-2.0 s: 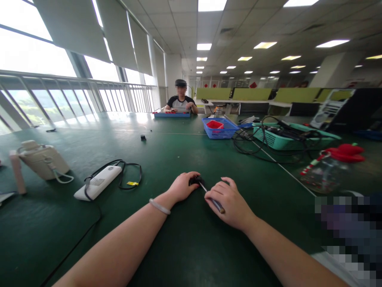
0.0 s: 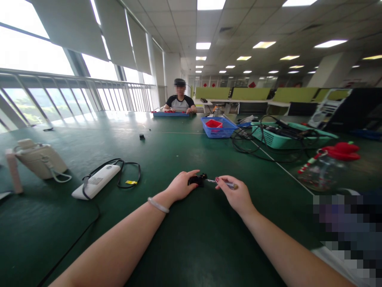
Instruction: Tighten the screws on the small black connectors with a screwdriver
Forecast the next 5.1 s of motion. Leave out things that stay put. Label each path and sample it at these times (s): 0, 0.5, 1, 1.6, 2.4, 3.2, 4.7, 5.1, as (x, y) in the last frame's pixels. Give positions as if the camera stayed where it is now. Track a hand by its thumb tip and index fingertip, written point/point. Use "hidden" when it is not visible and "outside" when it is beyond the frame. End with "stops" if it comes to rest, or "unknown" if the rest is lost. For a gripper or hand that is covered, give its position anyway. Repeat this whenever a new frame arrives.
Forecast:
small screwdriver: (224, 183) (219, 184) (220, 186) (216, 194) (213, 194) (218, 185) (228, 182) (237, 178)
small black connector: (198, 180) (198, 181) (199, 183) (199, 185) (200, 185) (199, 184) (203, 188) (207, 193)
left hand: (197, 185)/(199, 170) (196, 187)/(200, 176) (197, 188)/(201, 177) (200, 193)/(204, 180) (200, 192)/(203, 179) (201, 190)/(204, 177) (211, 195)/(211, 178) (216, 202)/(215, 188)
right hand: (217, 178)/(216, 182) (215, 184)/(212, 182) (214, 183)/(212, 186) (210, 191)/(208, 195) (206, 194)/(204, 195) (213, 183)/(209, 186) (223, 176)/(220, 182) (236, 172)/(230, 177)

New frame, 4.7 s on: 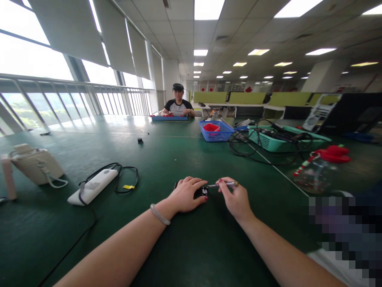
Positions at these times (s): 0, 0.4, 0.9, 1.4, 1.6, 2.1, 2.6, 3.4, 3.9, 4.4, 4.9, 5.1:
small screwdriver: (224, 185) (234, 181) (234, 181) (232, 182) (230, 182) (227, 185) stops
small black connector: (201, 191) (204, 196) (199, 210) (132, 267) (126, 259) (123, 256) (122, 257) (122, 251) (122, 254) (125, 256) (126, 256) (127, 258)
left hand: (208, 199)/(209, 181) (213, 206)/(213, 191) (205, 217)/(209, 210) (138, 273)/(150, 258) (131, 263)/(142, 248) (117, 247)/(124, 234) (116, 249)/(125, 236) (117, 251)/(117, 230) (116, 249)/(123, 233) (122, 254)/(129, 240) (122, 258)/(129, 243) (124, 263)/(134, 248)
right hand: (220, 179)/(217, 185) (232, 175)/(227, 180) (233, 176)/(227, 181) (230, 177)/(225, 183) (226, 178)/(222, 184) (223, 180)/(219, 185) (223, 180)/(219, 185) (222, 181)/(218, 184) stops

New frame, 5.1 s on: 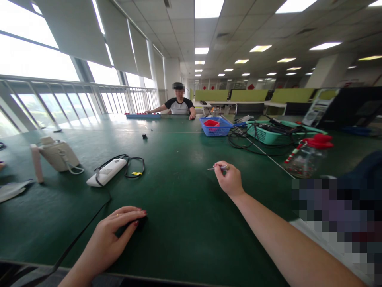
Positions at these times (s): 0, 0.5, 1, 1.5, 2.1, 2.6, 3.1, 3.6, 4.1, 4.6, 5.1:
small screwdriver: (220, 167) (220, 168) (219, 168) (219, 168) (219, 168) (219, 169) (219, 169) (219, 169) (219, 169) (216, 169) (208, 181)
small black connector: (140, 222) (138, 220) (138, 221) (141, 221) (139, 221) (140, 222) (138, 221) (137, 222) (142, 216) (193, 176) (189, 173)
left hand: (138, 223)/(145, 214) (132, 214)/(139, 205) (122, 229)/(131, 213) (138, 226)/(148, 205) (137, 226)/(146, 208) (137, 227)/(147, 210) (131, 225)/(145, 210) (127, 224)/(144, 210) (138, 218)/(150, 207) (193, 178)/(197, 172) (191, 178)/(193, 164)
right hand: (217, 165)/(213, 169) (216, 165)/(214, 169) (215, 165)/(212, 169) (216, 166)/(213, 169) (215, 166)/(213, 170) (215, 166)/(212, 170) (215, 166)/(213, 171) (215, 166)/(212, 171) (214, 166)/(212, 171) (211, 168)/(209, 167) (202, 181)/(201, 182)

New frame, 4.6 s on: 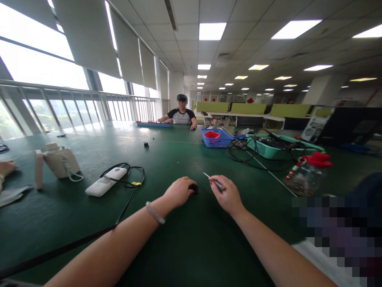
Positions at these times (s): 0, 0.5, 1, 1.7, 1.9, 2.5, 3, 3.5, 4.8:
small screwdriver: (217, 183) (208, 196) (204, 198) (204, 200) (203, 200) (206, 198) (207, 196) (206, 197) (214, 187)
left hand: (193, 191)/(197, 185) (191, 191)/(194, 177) (192, 190)/(194, 181) stops
right hand: (212, 182)/(209, 181) (202, 196)/(202, 197) (200, 198)/(197, 198) (198, 199)/(197, 200) (199, 198)/(197, 200) (200, 197)/(198, 198) (201, 194)/(200, 195) (199, 197)/(198, 198) (208, 182)/(208, 191)

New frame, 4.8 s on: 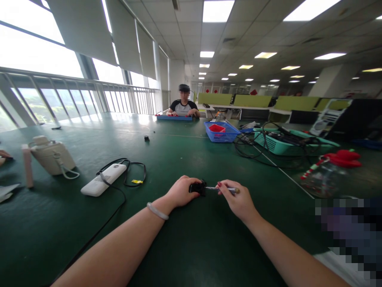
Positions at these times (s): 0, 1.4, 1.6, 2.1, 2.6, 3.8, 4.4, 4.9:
small black connector: (198, 188) (198, 189) (198, 187) (199, 188) (201, 187) (130, 252) (125, 247) (126, 247)
left hand: (198, 195)/(202, 182) (200, 196)/(203, 185) (201, 191)/(203, 182) (190, 186)/(193, 183) (208, 191)/(203, 177) (143, 256)/(151, 249) (116, 241)/(120, 229) (120, 251)/(125, 234)
right hand: (219, 183)/(218, 193) (216, 186)/(214, 192) (218, 186)/(215, 191) (220, 183)/(216, 188) (217, 185)/(215, 189) (227, 181)/(223, 189) (223, 183)/(220, 190) (223, 183)/(219, 190)

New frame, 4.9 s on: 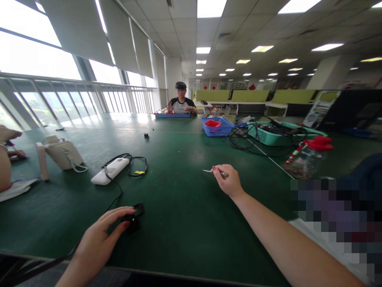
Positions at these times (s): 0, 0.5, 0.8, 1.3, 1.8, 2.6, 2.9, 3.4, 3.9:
small black connector: (134, 219) (134, 219) (134, 218) (138, 218) (138, 222) (140, 225) (146, 224) (198, 178) (194, 174)
left hand: (129, 221)/(132, 211) (124, 223)/(135, 217) (126, 227)/(138, 218) (134, 212)/(140, 197) (126, 219)/(142, 205) (139, 232)/(147, 212) (147, 225)/(154, 215) (198, 180)/(202, 176) (194, 178)/(196, 165)

